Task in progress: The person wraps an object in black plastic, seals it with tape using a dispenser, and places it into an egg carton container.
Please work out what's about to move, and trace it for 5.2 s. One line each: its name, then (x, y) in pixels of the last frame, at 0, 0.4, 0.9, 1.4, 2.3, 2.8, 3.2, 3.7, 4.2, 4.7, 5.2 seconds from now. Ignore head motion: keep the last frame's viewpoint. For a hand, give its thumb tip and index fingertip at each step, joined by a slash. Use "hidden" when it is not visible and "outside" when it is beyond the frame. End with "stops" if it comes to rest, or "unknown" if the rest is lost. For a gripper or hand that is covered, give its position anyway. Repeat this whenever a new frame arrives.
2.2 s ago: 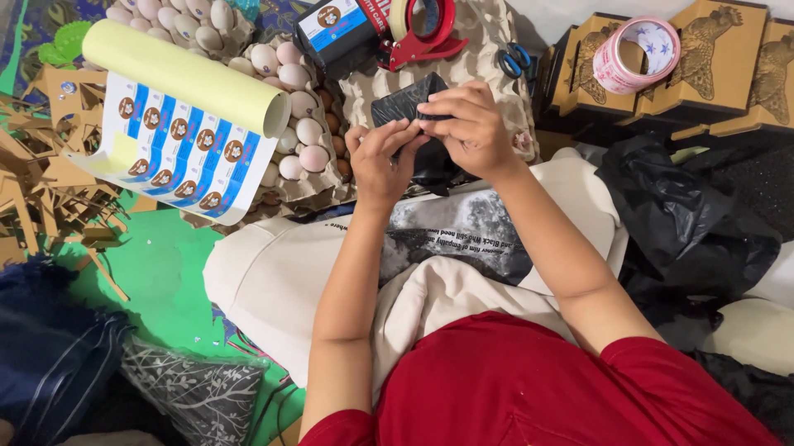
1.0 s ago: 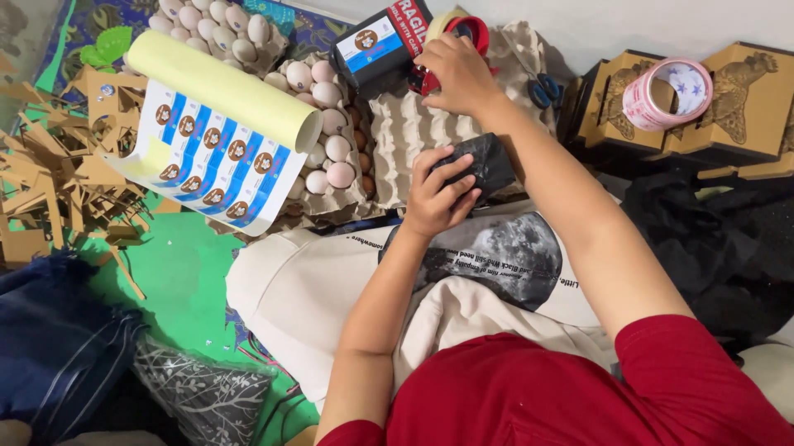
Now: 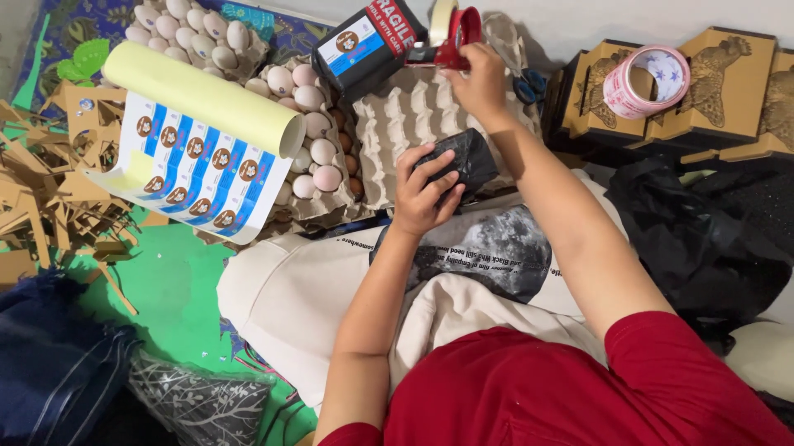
small black plastic-wrapped package: (460, 161) (449, 155) (445, 155) (459, 160) (463, 161) (473, 175) (476, 177) (471, 179) stops
red tape dispenser with clear tape: (449, 37) (457, 57) (435, 81) (417, 104) (426, 110) (469, 117) (479, 127) (479, 123) (482, 120) (481, 122) (475, 123)
left hand: (459, 185)/(453, 177) (434, 168)/(442, 171) (436, 151)/(432, 178) (452, 155)/(452, 142) (455, 157)/(453, 143) (484, 170)/(474, 166) (490, 173)/(478, 174) (497, 175)/(488, 168) (486, 177)/(482, 169) (481, 173)/(479, 169) (474, 175)/(475, 166)
right hand: (440, 70)/(452, 58) (459, 92)/(467, 75) (440, 114)/(443, 93) (432, 130)/(427, 114) (466, 108)/(442, 117) (446, 82)/(461, 55) (443, 89)/(486, 85) (464, 68)/(467, 71) (468, 116)/(472, 79) (463, 79)/(460, 53) (492, 165)/(488, 123)

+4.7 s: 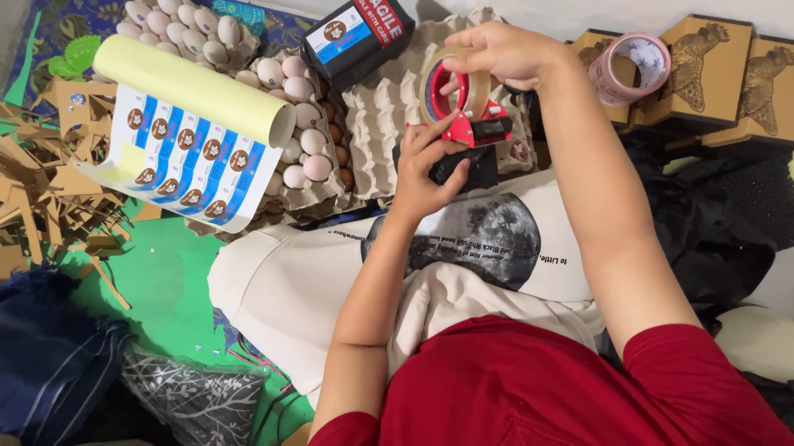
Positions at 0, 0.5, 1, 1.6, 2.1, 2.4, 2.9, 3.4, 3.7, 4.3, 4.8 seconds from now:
red tape dispenser with clear tape: (464, 103) (456, 103) (449, 102) (450, 103) (446, 101) (445, 102) (447, 103) (443, 92) (446, 94) (449, 104) (447, 103)
left hand: (467, 157)/(465, 153) (460, 158)/(460, 150) (458, 160)/(458, 147) (459, 162)/(457, 147) (453, 154)/(451, 147) (453, 157)/(450, 148) (454, 159)/(453, 150) (446, 149)/(443, 146) (452, 152)/(449, 144) (456, 155)/(455, 149) (457, 155)/(454, 149)
right hand: (448, 64)/(446, 41) (475, 146)/(471, 105) (487, 112)/(487, 118) (477, 118)/(476, 118) (489, 103)/(483, 113) (478, 120)/(475, 120) (492, 107)/(490, 122) (493, 113)/(489, 128) (488, 112)/(489, 128) (570, 53)/(549, 53) (473, 112)/(480, 110)

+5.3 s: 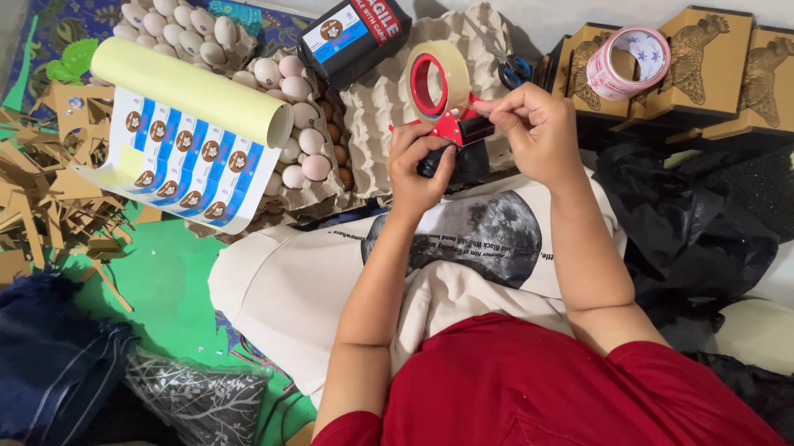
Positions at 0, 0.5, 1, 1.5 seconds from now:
small black plastic-wrapped package: (454, 159) (455, 155) (443, 145) (445, 144)
red tape dispenser with clear tape: (444, 93) (440, 89) (424, 81) (422, 86)
left hand: (451, 145)/(448, 147) (456, 143)/(448, 142) (435, 126)/(428, 129) (433, 130)/(433, 126)
right hand: (493, 109)/(493, 117) (472, 125)/(479, 134) (478, 137)/(477, 150) (479, 107)/(483, 125)

